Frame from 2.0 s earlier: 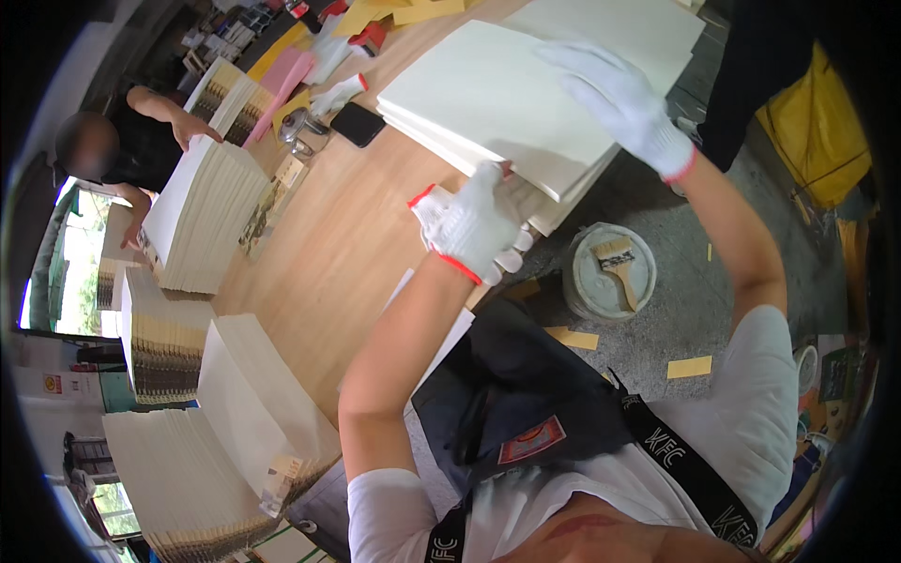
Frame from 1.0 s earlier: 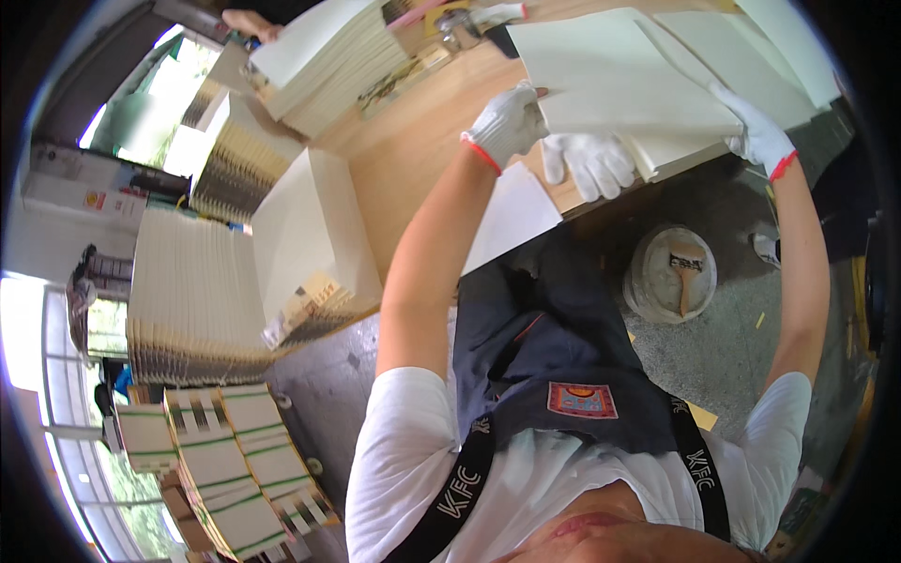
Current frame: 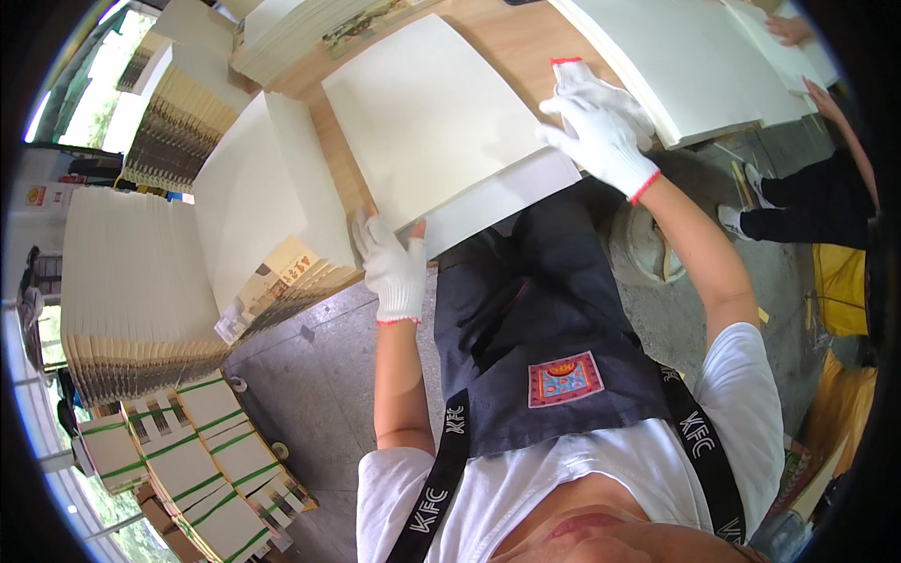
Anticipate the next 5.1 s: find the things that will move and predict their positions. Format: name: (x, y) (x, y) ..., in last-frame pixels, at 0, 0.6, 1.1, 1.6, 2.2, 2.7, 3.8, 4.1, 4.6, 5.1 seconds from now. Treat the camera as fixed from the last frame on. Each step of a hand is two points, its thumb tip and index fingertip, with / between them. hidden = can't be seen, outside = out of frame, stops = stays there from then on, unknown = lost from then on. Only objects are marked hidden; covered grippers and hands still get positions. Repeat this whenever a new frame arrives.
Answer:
left hand: (416, 224)/(379, 215) (365, 304)/(327, 310) (297, 301)/(278, 317) (493, 479)/(515, 441) (445, 237)/(417, 203) (405, 241)/(380, 229) stops
right hand: (543, 138)/(552, 107) (411, 122)/(388, 114) (267, 188)/(300, 174) (419, 95)/(389, 92) (559, 127)/(560, 102) (534, 175)/(547, 123) (530, 178)/(542, 126) (528, 178)/(543, 122) (537, 171)/(548, 118) (535, 173)/(548, 120)

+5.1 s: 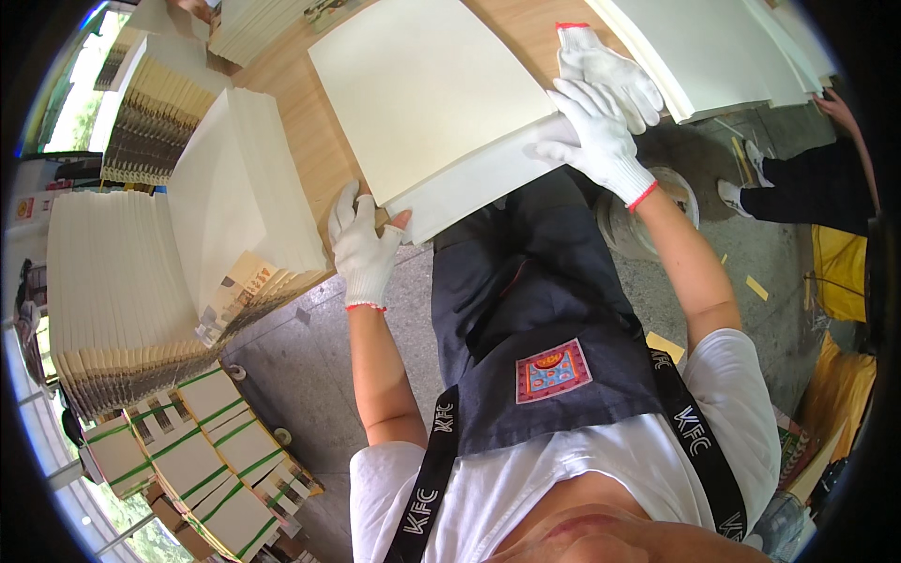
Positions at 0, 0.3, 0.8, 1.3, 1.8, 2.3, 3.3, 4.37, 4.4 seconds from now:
white paper sheets with printed edge: (425, 91) (425, 91) (425, 91) (425, 91) (425, 91) (425, 91) (424, 84) (420, 73) (420, 73)
left hand: (404, 215)/(372, 202) (405, 214)/(373, 198) (402, 244)/(395, 211) (400, 223)/(376, 212) (398, 222)/(376, 214) (397, 221)/(370, 207) (394, 229)/(396, 218) (403, 167)/(391, 168) (406, 167)/(391, 168)
right hand: (540, 144)/(554, 89) (543, 142)/(555, 85) (557, 130)/(556, 86) (547, 140)/(556, 94) (547, 139)/(555, 92) (545, 140)/(554, 93) (534, 147)/(542, 96) (509, 118)/(523, 115) (508, 115)/(518, 114)

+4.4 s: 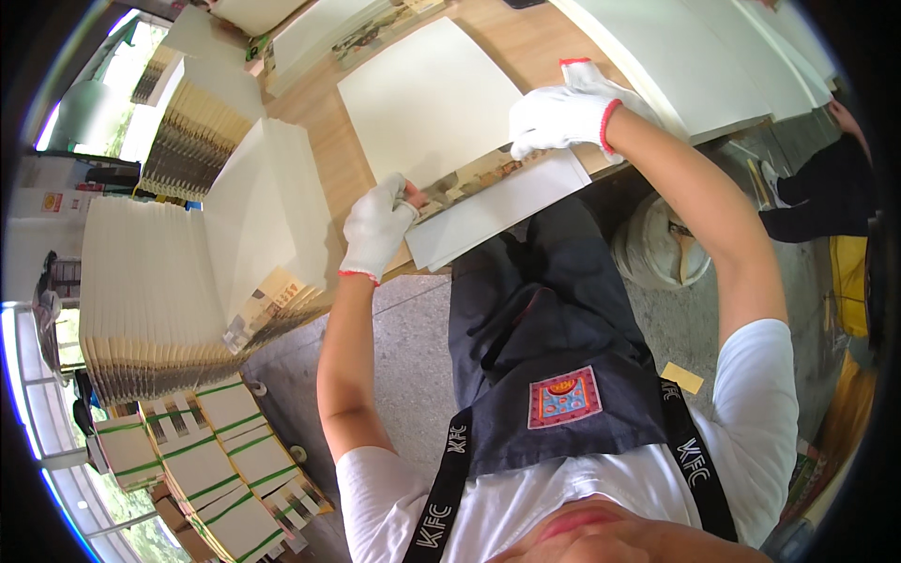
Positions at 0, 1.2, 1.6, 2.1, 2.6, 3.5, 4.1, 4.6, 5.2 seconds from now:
white paper sheets with printed edge: (436, 113) (422, 103) (435, 112) (431, 110) (441, 104) (428, 97) (436, 109) (427, 101) (237, 216)
spare white glove with red cuff: (600, 86) (600, 86) (584, 95) (530, 156) (395, 231) (600, 95) stops
left hand: (423, 200)/(410, 201) (418, 206)/(435, 145) (420, 201)/(486, 166) (424, 189)/(478, 160) (443, 177)/(509, 145) (433, 185)/(466, 155) (402, 196)/(409, 181) (374, 179)/(383, 175) (227, 319)/(225, 323)
right hand: (515, 151)/(524, 150) (492, 159)/(501, 144) (558, 111)/(552, 95) (558, 153)/(536, 147) (411, 247)/(409, 240) (520, 159)/(503, 144) (536, 143)/(506, 137) (483, 79)/(468, 90) (261, 196)/(285, 179)

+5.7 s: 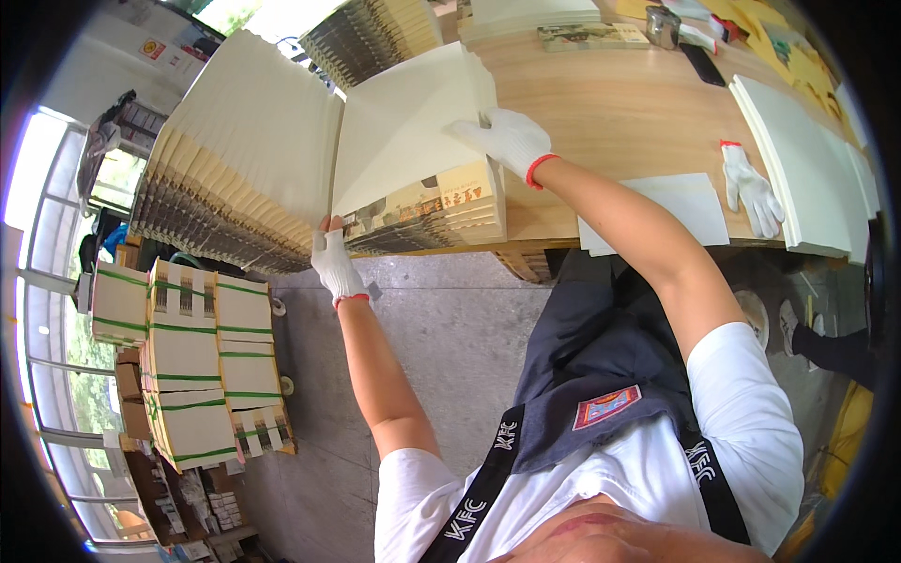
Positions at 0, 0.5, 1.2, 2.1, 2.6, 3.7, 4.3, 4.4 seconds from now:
white paper sheets with printed edge: (795, 162) (795, 162) (802, 179) (817, 188) (807, 171) (647, 141) stops
left hand: (333, 221)/(329, 214) (642, 222)/(608, 172) (760, 182)/(765, 195) (787, 164)/(784, 181) (774, 165)/(774, 169) (573, 200)/(544, 175) (577, 234)/(557, 211) (578, 234)/(557, 211)
right hand: (455, 129)/(487, 131) (637, 231)/(635, 213) (758, 298)/(744, 292) (789, 259)/(795, 235) (852, 268)/(857, 248) (708, 179)/(719, 167) (694, 233)/(718, 189) (694, 232)/(718, 189)

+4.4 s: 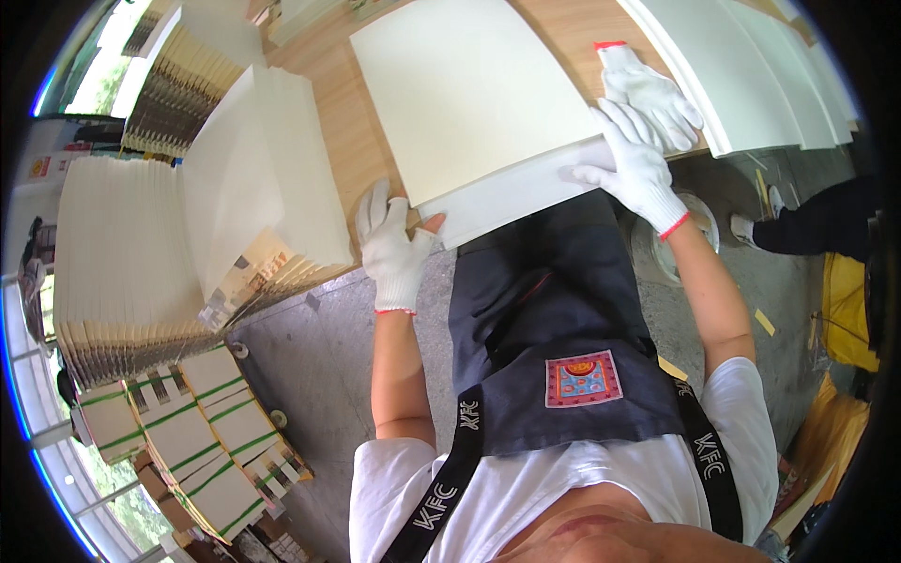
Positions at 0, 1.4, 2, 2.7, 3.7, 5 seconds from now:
white paper sheets with printed edge: (469, 96) (469, 96) (469, 96) (477, 87) (467, 73) (474, 71)
spare white glove with red cuff: (649, 93) (649, 93) (649, 93) (649, 93) (649, 93) (625, 98)
left hand: (437, 219)/(406, 203) (441, 217)/(407, 198) (436, 214)/(402, 193) (433, 220)/(435, 216) (449, 164)/(422, 165) (496, 145)/(500, 111)
right hand: (581, 167)/(599, 105) (577, 168)/(600, 103) (574, 167)/(600, 101) (594, 147)/(600, 102) (546, 125)/(558, 124) (633, 103)/(626, 89)

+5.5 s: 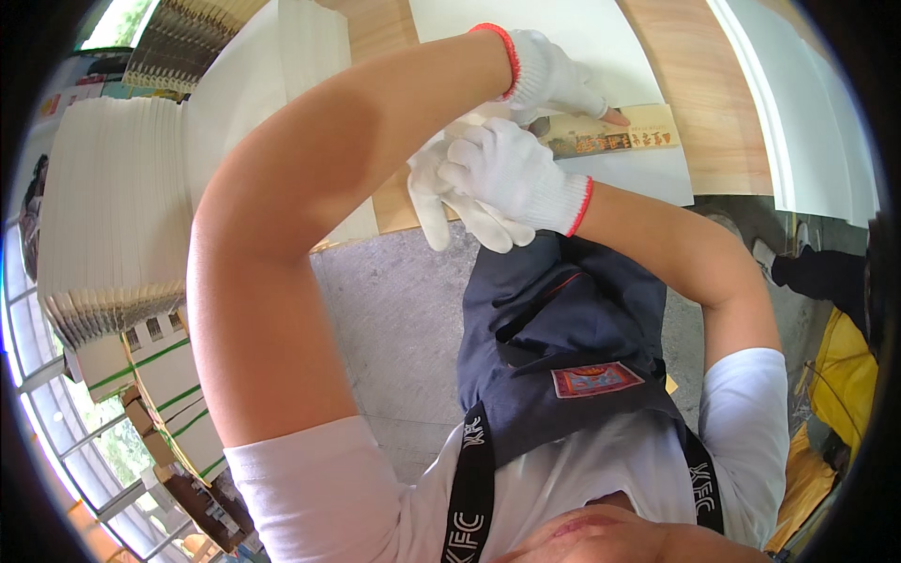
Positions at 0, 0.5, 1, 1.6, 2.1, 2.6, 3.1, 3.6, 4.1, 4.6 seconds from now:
white paper sheets with printed edge: (556, 49) (534, 44) (539, 40) (520, 29) (247, 100) (250, 136) (263, 127) stops
white paper sheets: (795, 113) (795, 113) (795, 113) (795, 113) (795, 113) (795, 113) (795, 113) (805, 123) (815, 131) (806, 92)
spare white glove with red cuff: (450, 190) (701, 134) (737, 122) stops
left hand: (526, 113)/(611, 120) (505, 118)/(602, 117) (468, 172)/(476, 158) (432, 114)/(437, 110) (188, 255)/(180, 233) (207, 249)/(189, 237) (734, 133)/(720, 104) (759, 109)/(755, 135) (760, 88)/(754, 99) (759, 45)/(759, 53)
right hand: (473, 182)/(463, 170) (701, 129)/(694, 112) (650, 140)/(626, 111) (604, 24)/(582, 32) (357, 17)/(366, 1) (273, 117)/(325, 94) (587, 211)/(591, 195) (695, 279)/(681, 267) (768, 219)/(780, 188) (852, 186)/(829, 171)

